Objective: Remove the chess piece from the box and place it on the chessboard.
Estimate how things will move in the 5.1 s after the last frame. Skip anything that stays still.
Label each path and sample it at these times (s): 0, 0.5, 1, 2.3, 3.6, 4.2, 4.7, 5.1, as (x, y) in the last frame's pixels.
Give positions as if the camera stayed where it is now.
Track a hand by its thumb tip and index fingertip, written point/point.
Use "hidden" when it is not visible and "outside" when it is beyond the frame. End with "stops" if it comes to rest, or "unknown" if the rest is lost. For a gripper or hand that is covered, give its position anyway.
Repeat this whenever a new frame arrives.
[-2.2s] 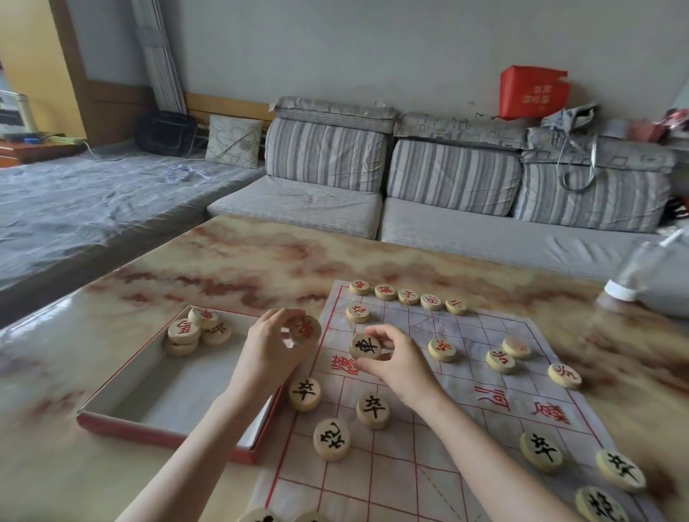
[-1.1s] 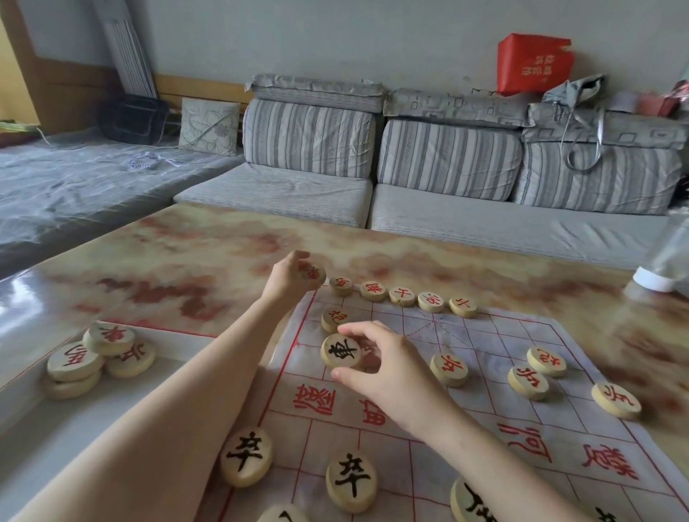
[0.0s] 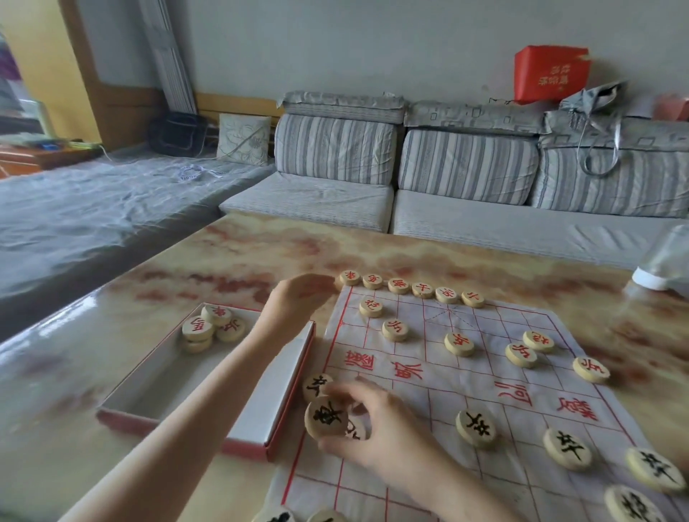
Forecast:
black chariot chess piece: (326, 417) outside outside outside hidden hidden hidden hidden
red horse chess piece: (197, 327) (197, 327) (197, 327) (197, 327) (194, 324) (195, 329) (211, 323) (288, 315)
red chariot chess piece: (216, 314) (216, 314) (216, 314) (216, 314) (211, 315) (223, 324) (271, 322) (336, 324)
left hand: (324, 294)/(334, 280) (304, 408)/(325, 394) (428, 508)/(464, 507) (412, 495)/(436, 478) (206, 333)/(201, 310) (209, 339)/(194, 318) (225, 334)/(210, 308) (300, 330)/(287, 299)
right hand: (315, 431)/(315, 377) outside/(343, 460) outside outside/(585, 486) (219, 331)/(217, 297) (217, 336)/(225, 316) (260, 333)/(276, 302) (320, 332)/(335, 302)

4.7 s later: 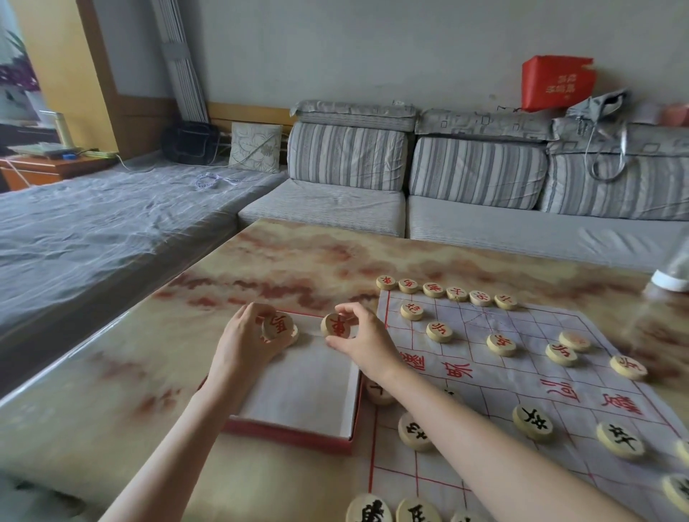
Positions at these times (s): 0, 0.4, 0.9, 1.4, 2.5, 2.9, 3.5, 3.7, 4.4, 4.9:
red horse chess piece: (278, 326) (355, 318) (421, 316) (525, 311) (557, 310) stops
red chariot chess piece: (337, 325) (402, 326) (467, 334) (571, 324) (582, 315) (588, 311) (583, 314) stops
red elephant chess piece: (256, 345) (256, 345) (256, 345) (256, 345) (256, 345) (256, 345) (256, 345) (256, 345) (267, 348) (285, 345)
red soldier chess piece: (284, 333) (284, 333) (284, 333) (284, 333) (284, 333) (284, 333) (284, 333) (284, 334) (288, 341) (316, 327)
left hand: (292, 336)/(276, 313) (365, 332)/(351, 303) (431, 328)/(415, 301) (535, 325)/(521, 301) (567, 312)/(548, 291) (549, 298)/(542, 285) (428, 282)/(437, 273) (340, 295)/(350, 282) (278, 358)/(269, 365) (301, 351)/(291, 330)
right hand: (325, 336)/(336, 306) (384, 334)/(393, 306) (453, 339)/(461, 311) (557, 331)/(564, 308) (569, 315)/(582, 304) (578, 310)/(587, 296) (465, 300)/(460, 284) (395, 308)/(386, 291) (293, 347)/(287, 342) (310, 334)/(313, 311)

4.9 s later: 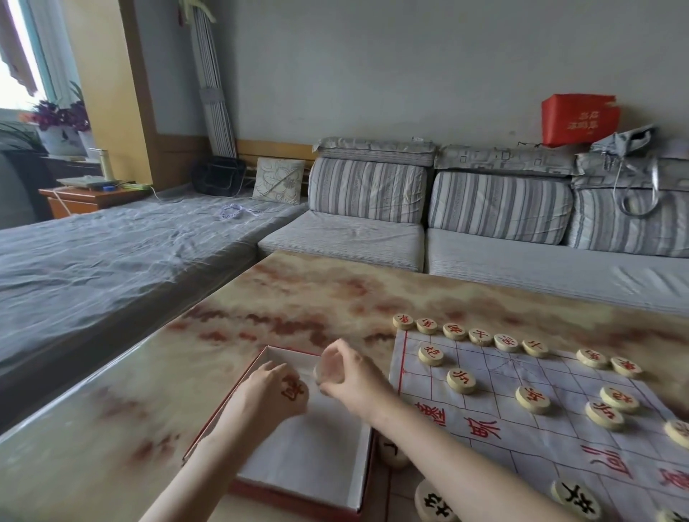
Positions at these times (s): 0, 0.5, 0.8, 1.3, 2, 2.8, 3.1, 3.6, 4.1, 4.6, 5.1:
red elephant chess piece: (293, 390) (357, 346) (361, 350) (391, 346) (574, 352) (569, 355) stops
red soldier chess piece: (326, 371) (413, 357) (400, 365) stops
left hand: (310, 397)/(300, 373) (371, 356)/(363, 332) (377, 363)/(367, 335) (409, 360)/(400, 334) (587, 359)/(570, 349) (580, 356)/(559, 328) (555, 335)/(545, 317) (558, 328)/(557, 315) (497, 419)/(514, 404) outside outside
right hand: (320, 380)/(324, 354) (405, 370)/(408, 342) (399, 370)/(396, 343) (427, 353)/(424, 340) (634, 394)/(632, 374) (632, 392)/(624, 374) (633, 391)/(624, 374) (614, 376)/(604, 355) (595, 439)/(582, 405) outside outside

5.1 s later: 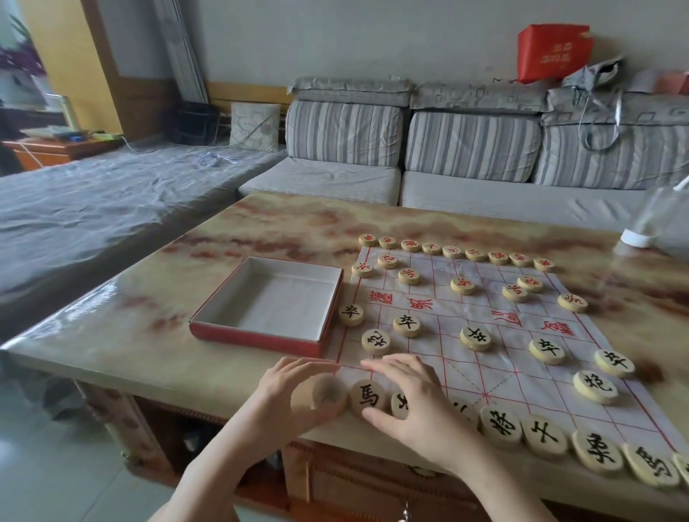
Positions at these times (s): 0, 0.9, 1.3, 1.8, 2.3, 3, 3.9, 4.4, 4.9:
left hand: (347, 414)/(345, 365) (343, 410)/(346, 368) (346, 411)/(349, 367) (412, 418)/(418, 370) (419, 427)/(428, 389) (440, 441)/(426, 374) (424, 432)/(420, 386) stops
right hand: (359, 405)/(356, 352) (354, 408)/(357, 363) (354, 409)/(356, 363) (446, 409)/(447, 356) (447, 432)/(447, 379) (441, 425)/(445, 360) (439, 423)/(440, 383) stops

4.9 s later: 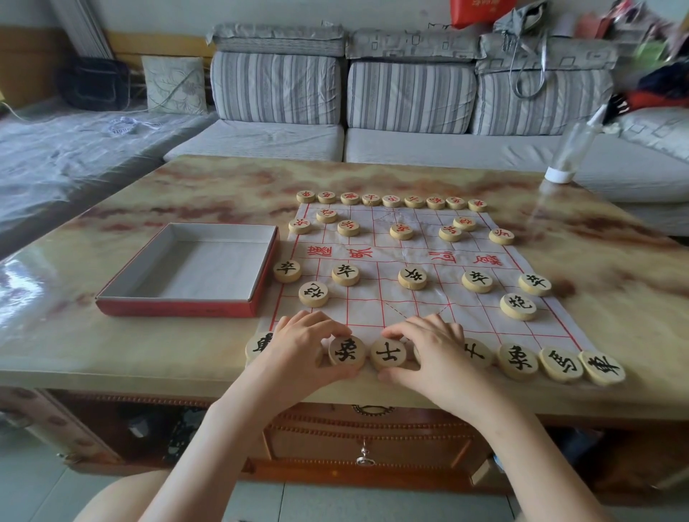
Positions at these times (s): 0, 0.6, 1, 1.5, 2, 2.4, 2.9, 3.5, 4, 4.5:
left hand: (361, 370)/(356, 332) (421, 344)/(424, 309) (445, 368)/(434, 325) (461, 371)/(444, 321) (455, 366)/(440, 328) (446, 363)/(445, 320) (447, 365)/(442, 320) (463, 365)/(456, 325) (531, 367)/(527, 321) (537, 370)/(521, 340)
right hand: (372, 360)/(375, 323) (462, 343)/(458, 308) (460, 358)/(460, 316) (453, 363)/(466, 330) (452, 364)/(462, 322) (463, 363)/(453, 314) (465, 362)/(455, 322) (519, 361)/(517, 318) (565, 383)/(549, 336) (556, 366)/(544, 331)

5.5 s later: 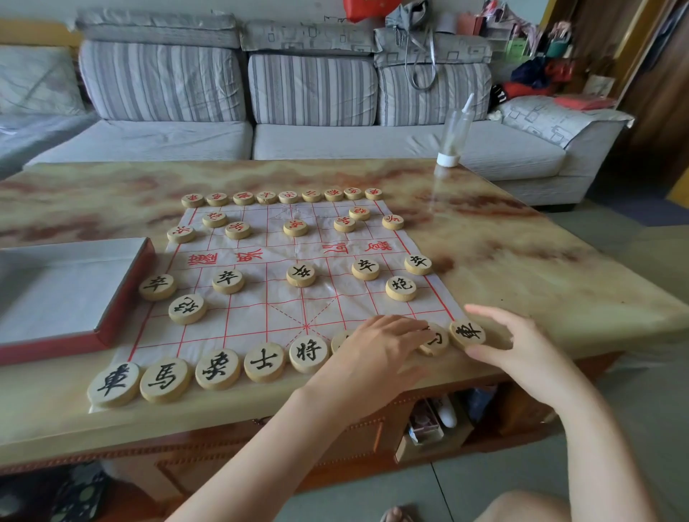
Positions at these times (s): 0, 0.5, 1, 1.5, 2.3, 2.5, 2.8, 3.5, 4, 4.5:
left hand: (433, 362)/(436, 323) (423, 361)/(435, 333) (424, 360)/(436, 334) (424, 355)/(432, 334) (393, 296)/(394, 273) (410, 291)/(396, 263) (413, 297)/(392, 269) (416, 293)/(399, 271) (350, 273)/(346, 251) (305, 280)/(302, 252)
right hand: (462, 349)/(457, 304) (450, 349)/(463, 308) (462, 352)/(463, 316) (459, 353)/(464, 319) (440, 269)/(436, 246) (424, 269)/(428, 244) (417, 267)/(419, 240) (414, 270)/(418, 255) (382, 261)/(385, 239) (359, 267)/(361, 241)

